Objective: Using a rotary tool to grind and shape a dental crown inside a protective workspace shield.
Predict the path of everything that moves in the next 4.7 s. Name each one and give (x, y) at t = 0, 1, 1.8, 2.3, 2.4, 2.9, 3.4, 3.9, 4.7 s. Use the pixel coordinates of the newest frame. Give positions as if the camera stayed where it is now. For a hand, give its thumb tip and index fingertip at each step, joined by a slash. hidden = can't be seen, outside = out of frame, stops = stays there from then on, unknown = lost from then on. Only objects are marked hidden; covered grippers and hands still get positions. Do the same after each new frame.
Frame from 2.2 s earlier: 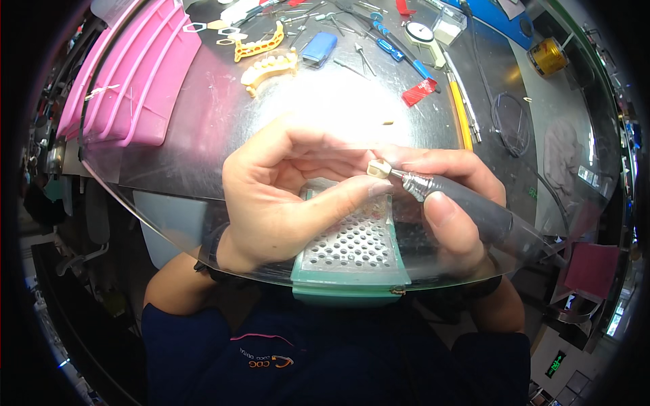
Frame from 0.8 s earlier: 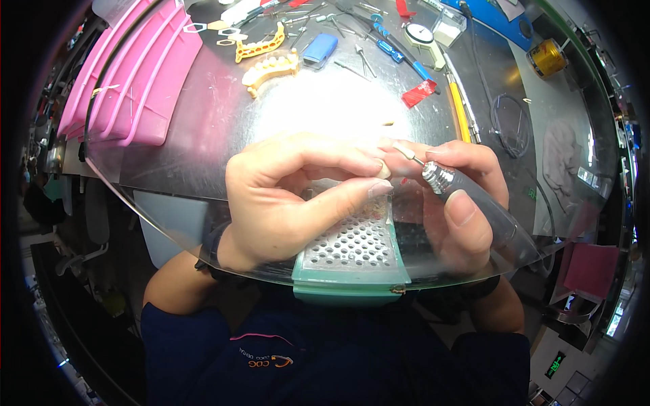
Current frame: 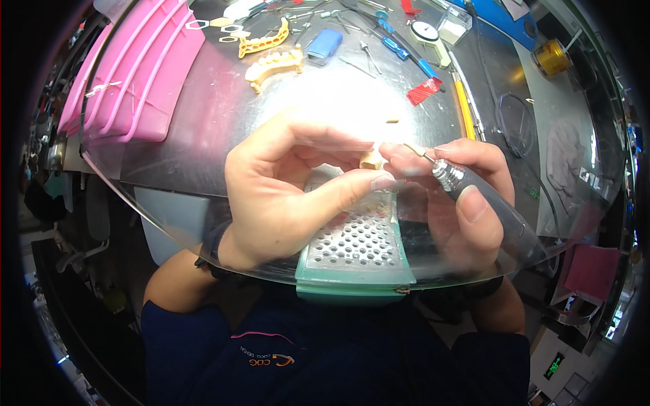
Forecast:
gray rotary handpiece: (490, 203) (478, 205) (478, 213) (477, 210) (475, 208) (477, 206) (483, 208) stops
small ivory dental crown: (371, 160) (382, 171) (381, 175) (379, 170) (378, 170) (381, 168) stops
left hand: (369, 188)/(361, 149) (376, 193)/(362, 163) (375, 193)/(362, 169) (375, 193)/(357, 172) (376, 193)/(355, 172) (374, 191)/(365, 164) (375, 191)/(371, 161) (373, 191)/(372, 156) (368, 192)/(373, 154)
right hand: (459, 201)/(431, 151) (441, 207)/(415, 162) (450, 214)/(415, 168) (433, 211)/(413, 163) (431, 211)/(411, 164) (442, 207)/(410, 163) (448, 203)/(414, 159) (449, 205)/(416, 162) (458, 199)/(425, 153)

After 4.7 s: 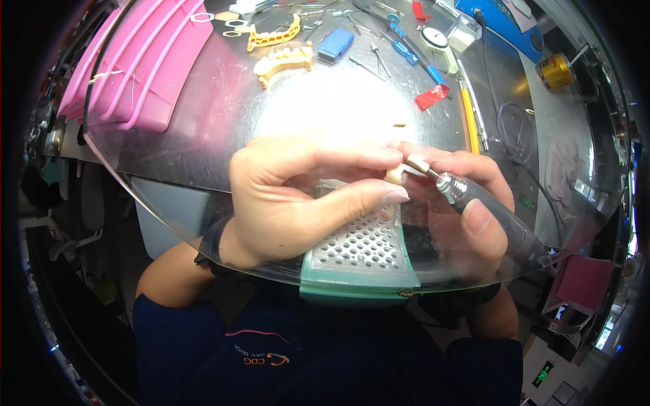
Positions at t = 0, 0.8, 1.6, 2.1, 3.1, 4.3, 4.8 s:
left hand: (376, 195)/(386, 157) (378, 197)/(382, 162) (378, 196)/(378, 162) (380, 200)/(381, 166) (380, 199)/(384, 167) (389, 201)/(387, 171) (386, 199)/(384, 172)
right hand: (466, 207)/(436, 160) (459, 206)/(430, 167) (458, 209)/(431, 168) stops

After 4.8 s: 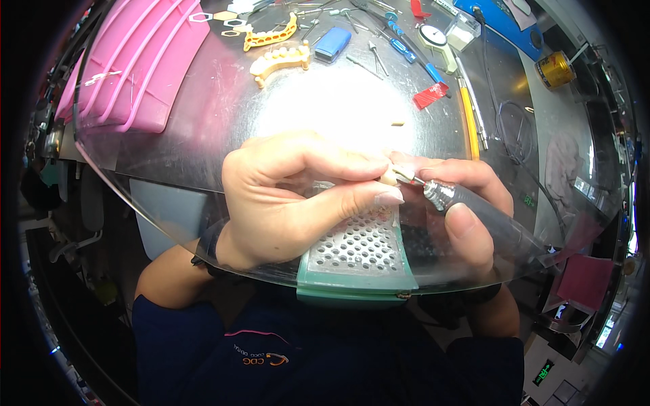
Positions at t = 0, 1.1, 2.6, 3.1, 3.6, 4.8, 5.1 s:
left hand: (381, 198)/(378, 171) (379, 198)/(383, 161) (377, 199)/(374, 157) (381, 199)/(377, 168) (382, 198)/(378, 170) (375, 192)/(371, 168) (374, 190)/(367, 170)
right hand: (451, 213)/(420, 172) (470, 214)/(444, 155) (447, 218)/(419, 173) (449, 215)/(416, 174) (450, 215)/(420, 173) stops

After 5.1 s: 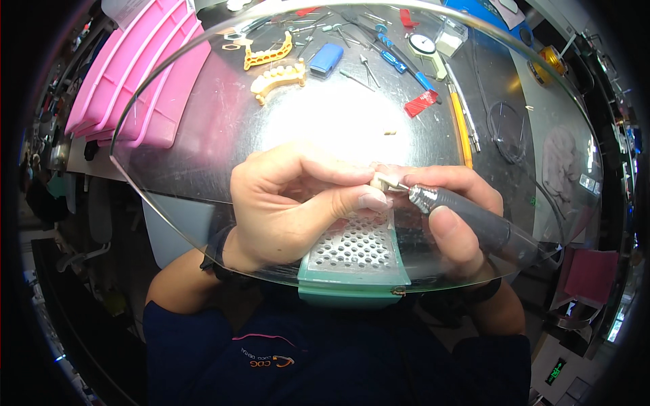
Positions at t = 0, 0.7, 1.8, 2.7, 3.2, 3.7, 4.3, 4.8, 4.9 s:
left hand: (365, 196)/(357, 178) (367, 200)/(363, 178) (366, 197)/(362, 177) (370, 204)/(367, 181) (367, 203)/(364, 184) (374, 205)/(364, 183) (368, 202)/(359, 173) (373, 209)/(367, 180) (370, 210)/(360, 181)
right hand: (433, 215)/(409, 177) (436, 219)/(408, 179) (437, 218)/(407, 178) (439, 215)/(410, 179) (437, 214)/(408, 177) (435, 216)/(408, 179) (449, 215)/(422, 170) (439, 212)/(427, 161) (435, 215)/(424, 165)

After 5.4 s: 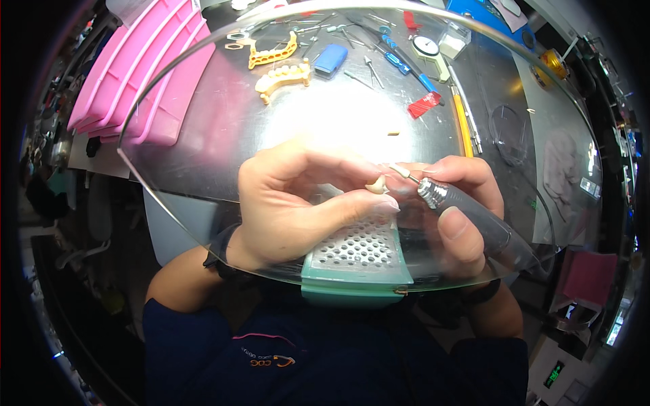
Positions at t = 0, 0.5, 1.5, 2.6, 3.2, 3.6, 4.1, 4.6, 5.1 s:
left hand: (376, 205)/(369, 171) (376, 206)/(365, 160) (371, 197)/(352, 153) (371, 196)/(354, 155) (371, 196)/(351, 156) (373, 197)/(354, 158) (372, 196)/(358, 163) stops
right hand: (445, 217)/(430, 168) (434, 211)/(423, 168) (421, 217)/(411, 175) (428, 210)/(415, 168) (422, 218)/(409, 175) (423, 215)/(411, 173) (446, 210)/(421, 172) (442, 214)/(418, 178) (441, 214)/(418, 179)

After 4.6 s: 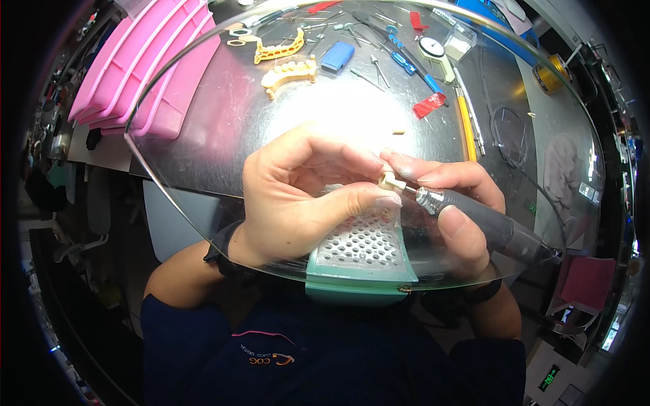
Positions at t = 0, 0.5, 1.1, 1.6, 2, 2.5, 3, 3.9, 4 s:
gray rotary handpiece: (479, 218) (481, 221) (478, 216) (529, 141) (513, 143) stops
small ivory dental crown: (387, 181) (388, 181) (387, 180) (375, 149) (380, 156) (373, 149) (390, 171) stops
small yellow tooth die: (398, 132) (398, 132) (398, 132) (398, 132) (398, 132) (411, 128) (416, 175) (405, 180) (406, 180)
left hand: (378, 197)/(364, 163) (377, 198)/(364, 162) (375, 196)/(368, 159) (359, 160)/(362, 136) (373, 165)/(365, 143) (371, 164)/(377, 131) (378, 188)/(380, 158) (373, 191)/(376, 174) (374, 191)/(376, 174)
right hand: (447, 213)/(423, 178) (446, 213)/(423, 178) (444, 212)/(423, 179) (502, 129)/(499, 167) (503, 134)/(516, 151) (423, 139)/(422, 126) (419, 182)/(422, 158) (406, 188)/(412, 180) (405, 189)/(411, 181)

